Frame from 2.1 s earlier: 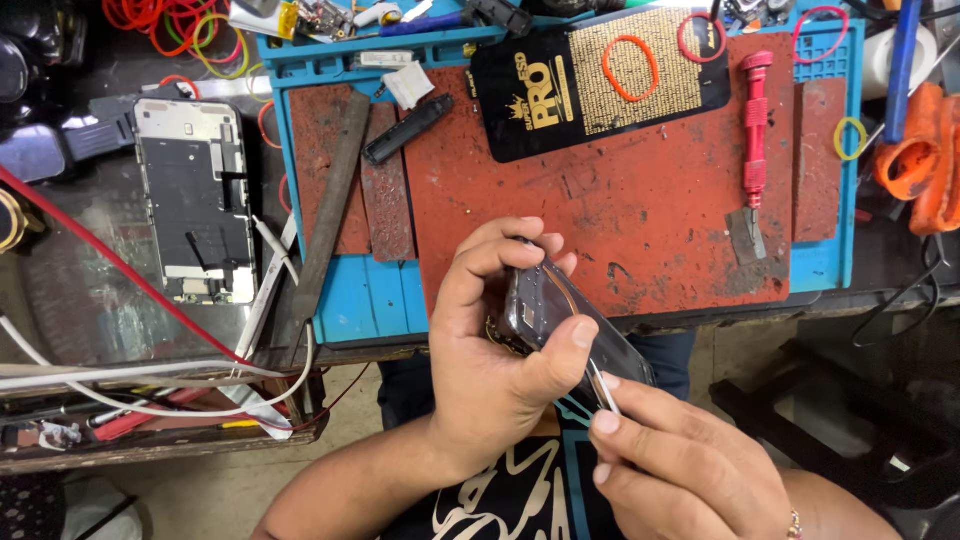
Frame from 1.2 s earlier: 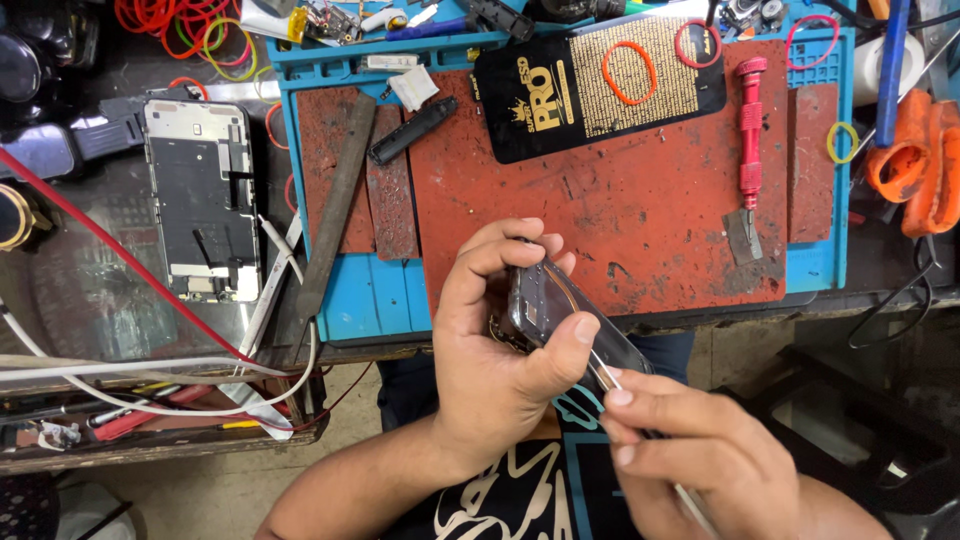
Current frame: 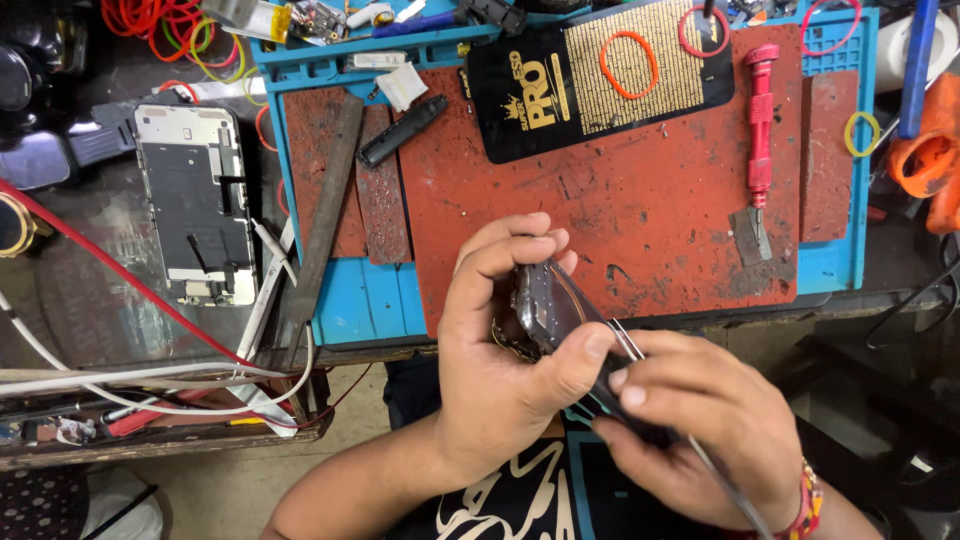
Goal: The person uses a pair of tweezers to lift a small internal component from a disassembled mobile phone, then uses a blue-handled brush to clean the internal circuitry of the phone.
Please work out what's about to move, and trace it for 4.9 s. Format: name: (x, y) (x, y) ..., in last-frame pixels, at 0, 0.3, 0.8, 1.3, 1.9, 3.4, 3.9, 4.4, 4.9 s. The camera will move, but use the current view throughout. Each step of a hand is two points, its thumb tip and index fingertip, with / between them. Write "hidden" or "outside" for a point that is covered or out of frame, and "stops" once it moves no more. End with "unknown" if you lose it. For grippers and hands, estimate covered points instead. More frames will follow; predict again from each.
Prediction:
opened black smartphone: (578, 337) (617, 327) (622, 358) (574, 332) (600, 271) (573, 270) stops
phone logic board: (510, 339) (571, 329) (606, 306) (611, 289) (673, 271) (666, 265) stops
metal tweezers: (696, 442) (765, 440) (783, 401) (797, 424) (884, 416) (849, 402) (861, 434) (714, 382) (671, 374)
left hand: (602, 336)/(549, 255) (557, 361)/(548, 236) (572, 363)/(519, 249) (557, 326)/(555, 218) (625, 255)/(652, 204) (622, 343)/(612, 206) (650, 332)/(654, 191) (652, 334)/(652, 184) (645, 329)/(653, 181)
right hand: (597, 416)/(630, 386) (651, 405)/(689, 373) (689, 398)/(708, 359) (765, 390)/(754, 350) (933, 417)/(889, 344) (900, 396)/(829, 395) (829, 393)/(800, 359) (671, 301)/(687, 290) (668, 315)/(668, 288)

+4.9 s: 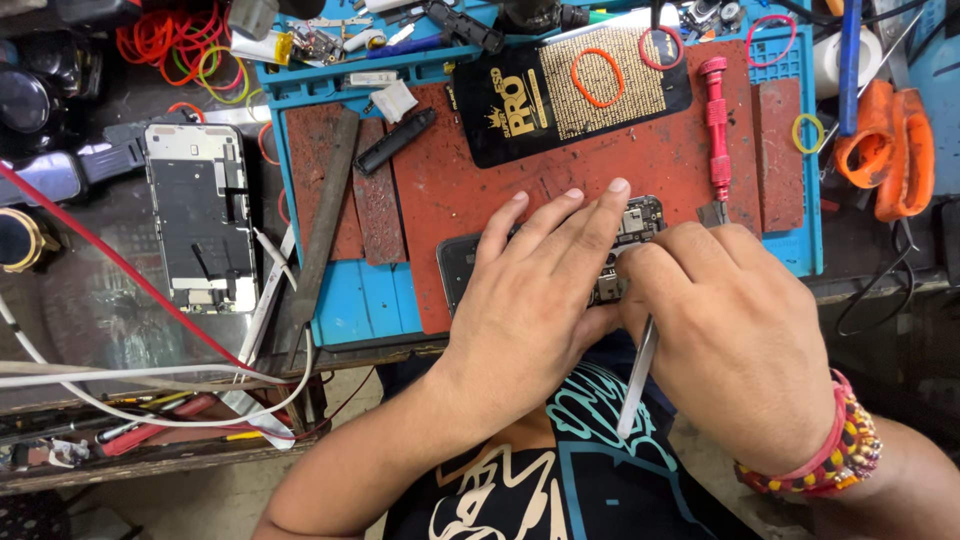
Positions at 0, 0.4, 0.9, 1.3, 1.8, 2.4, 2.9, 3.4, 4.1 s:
phone logic board: (627, 245) (622, 251) (626, 262) (539, 278) (518, 285) stops
metal tweezers: (645, 353) (650, 356) (736, 380) (624, 388) (699, 356) (698, 315) (668, 312) (655, 301) (647, 285)
left hand: (621, 317)/(614, 182) (622, 319)/(609, 185) (624, 323)/(600, 167) (551, 341)/(521, 203) (532, 355)/(484, 226) (538, 362)/(479, 222) (541, 359)/(483, 228) (542, 355)/(482, 221) (536, 358)/(488, 229)
right hand: (639, 301)/(636, 276) (632, 305)/(631, 262) (658, 317)/(686, 275) (585, 364)/(556, 326) (658, 335)/(660, 320) (644, 291)/(680, 293) (618, 288)/(651, 286) (611, 283)/(643, 278) (601, 275)/(632, 269)

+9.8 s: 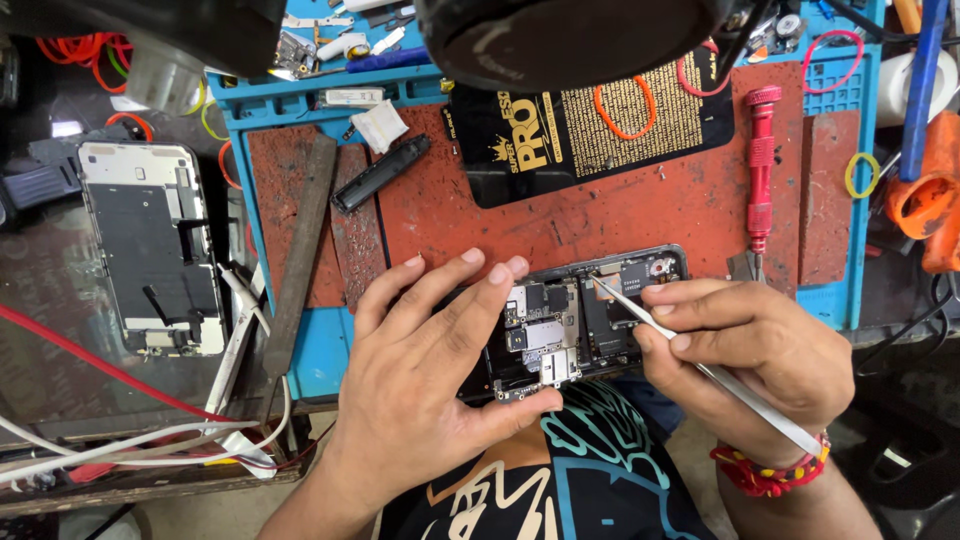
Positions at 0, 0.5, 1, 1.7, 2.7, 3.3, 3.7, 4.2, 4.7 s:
metal tweezers: (705, 364) (709, 362) (708, 363) (713, 362) (710, 363) (706, 358) (721, 369) (847, 333) (841, 322)
left hand: (555, 401)/(501, 262) (559, 403)/(505, 263) (556, 404)/(502, 266) (557, 401)/(504, 265) (557, 402)/(503, 262) (557, 401)/(503, 261) (558, 403)/(503, 262) (553, 411)/(500, 275) (548, 421)/(497, 292)
right hand: (638, 328)/(684, 337) (640, 325)/(686, 334) (639, 324)/(684, 332) (644, 323)/(689, 334) (640, 330)/(686, 337) (639, 323)/(681, 330) (654, 339)/(697, 344) (807, 314)/(879, 304) (791, 289)/(860, 299)

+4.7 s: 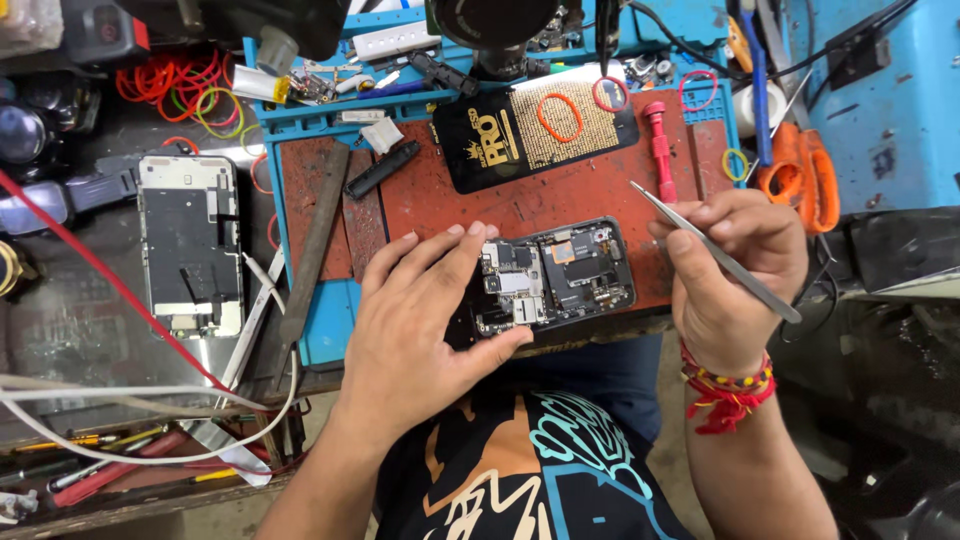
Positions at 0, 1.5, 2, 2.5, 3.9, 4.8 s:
metal tweezers: (715, 252) (749, 241) (752, 238) (764, 246) (686, 308) (639, 304)
right hand: (681, 234)/(723, 234) (740, 245)/(724, 219) (756, 243)/(730, 225) (785, 250)/(728, 243) (640, 289)/(667, 287) (579, 279)/(612, 287)

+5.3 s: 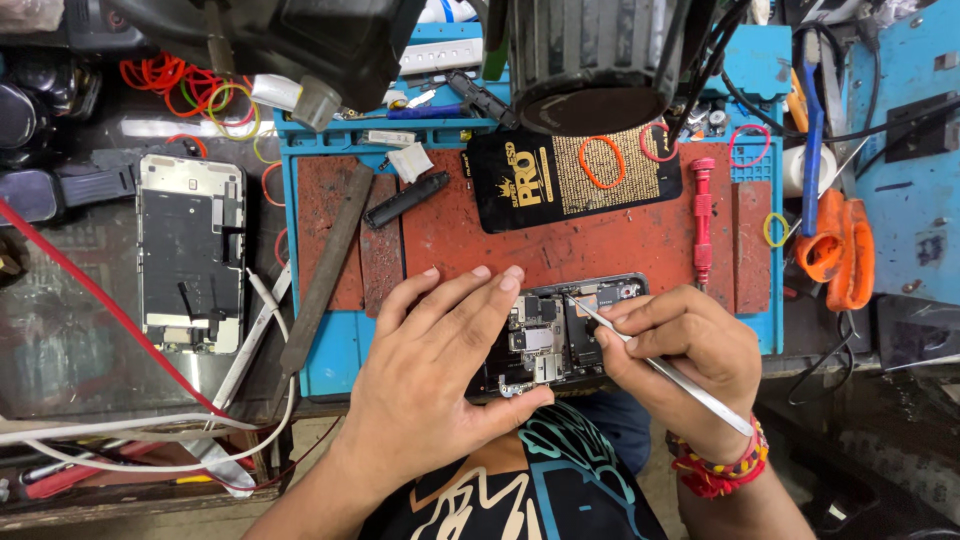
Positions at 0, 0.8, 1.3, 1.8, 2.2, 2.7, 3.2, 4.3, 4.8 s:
metal tweezers: (665, 368) (664, 367) (788, 359) (729, 201) (733, 210) stops
blue-handled brush: (813, 144) (813, 144) (813, 144) (813, 144) (813, 144) (813, 144) (812, 118) (620, 372) (583, 367)
left hand: (546, 397)/(510, 271) (542, 393)/(508, 274) (545, 409)/(506, 275) (546, 422)/(501, 280) (545, 399)/(501, 272) (549, 394)/(506, 280) (547, 405)/(503, 281) (534, 414)/(497, 288) (533, 416)/(495, 287)
right hand: (599, 336)/(636, 348) (598, 335)/(634, 348) (814, 307)/(765, 319) (736, 237)/(768, 200) (843, 359)/(855, 325) (887, 313)/(892, 293) (797, 169)/(829, 158) (656, 418)/(652, 384) (623, 419)/(616, 379)

